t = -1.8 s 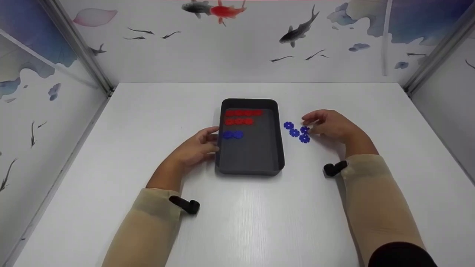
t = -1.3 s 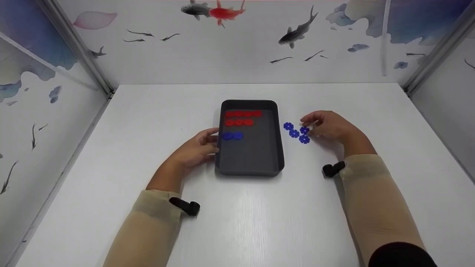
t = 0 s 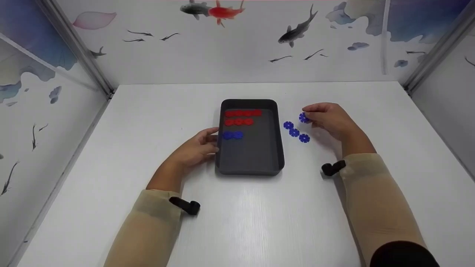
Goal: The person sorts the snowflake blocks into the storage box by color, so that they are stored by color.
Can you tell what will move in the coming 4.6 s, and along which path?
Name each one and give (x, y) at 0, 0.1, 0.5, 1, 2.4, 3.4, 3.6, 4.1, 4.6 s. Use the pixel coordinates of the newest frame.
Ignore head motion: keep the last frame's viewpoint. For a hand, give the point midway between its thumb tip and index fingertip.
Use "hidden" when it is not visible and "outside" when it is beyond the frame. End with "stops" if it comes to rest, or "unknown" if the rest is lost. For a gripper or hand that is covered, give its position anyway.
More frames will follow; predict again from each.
blue snowflake block: (304, 118) (302, 118) (283, 116) (257, 117) (248, 134) stops
right hand: (307, 115) (305, 113) (288, 113) (263, 114) (251, 128) (261, 117) (273, 117) (299, 124) (308, 131)

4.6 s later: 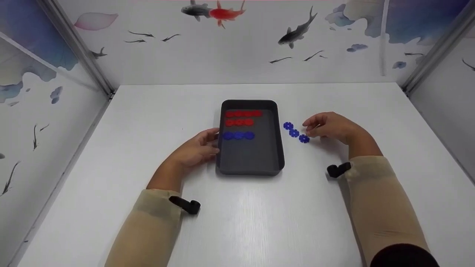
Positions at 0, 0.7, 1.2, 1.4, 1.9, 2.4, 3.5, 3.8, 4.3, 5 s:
blue snowflake block: (304, 139) (304, 138) (304, 138) (305, 138) (305, 135) (295, 124) (258, 127) (258, 132) stops
right hand: (308, 132) (307, 138) (308, 140) (309, 139) (310, 131) (297, 123) (259, 122) (259, 126) stops

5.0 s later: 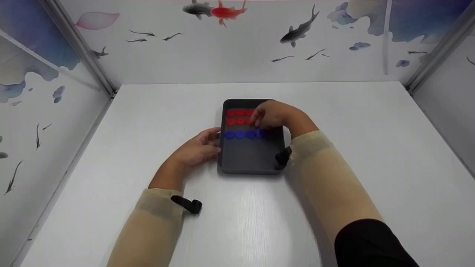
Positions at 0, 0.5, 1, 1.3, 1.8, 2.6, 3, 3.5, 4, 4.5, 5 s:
blue snowflake block: (290, 125) (290, 125) (290, 125) (290, 125) (290, 125) (290, 125) (290, 125) (289, 124) (293, 119) (287, 109) (260, 113)
right hand: (262, 127) (259, 126) (260, 128) (258, 125) (275, 112) (293, 118) (292, 122) (292, 126) (297, 119) (290, 110) (264, 111)

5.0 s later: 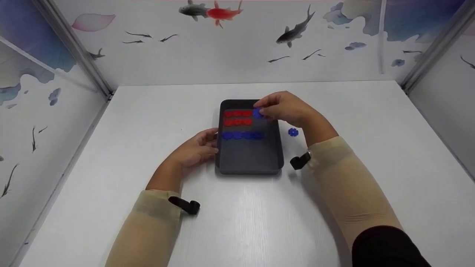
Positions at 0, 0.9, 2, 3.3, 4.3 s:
blue snowflake block: (258, 113) (229, 133) (227, 146) stops
right hand: (262, 111) (231, 129) (230, 129) (292, 120) (296, 133)

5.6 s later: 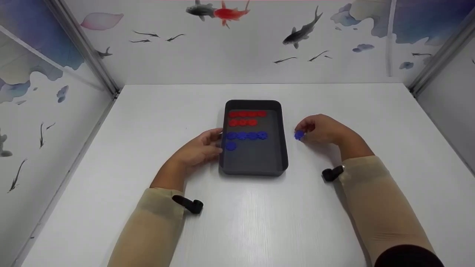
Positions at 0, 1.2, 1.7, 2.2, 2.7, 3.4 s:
blue snowflake block: (299, 135) (256, 119) (243, 131) (242, 143) stops
right hand: (302, 137) (259, 116) (247, 127) (247, 138) (249, 137) (271, 114)

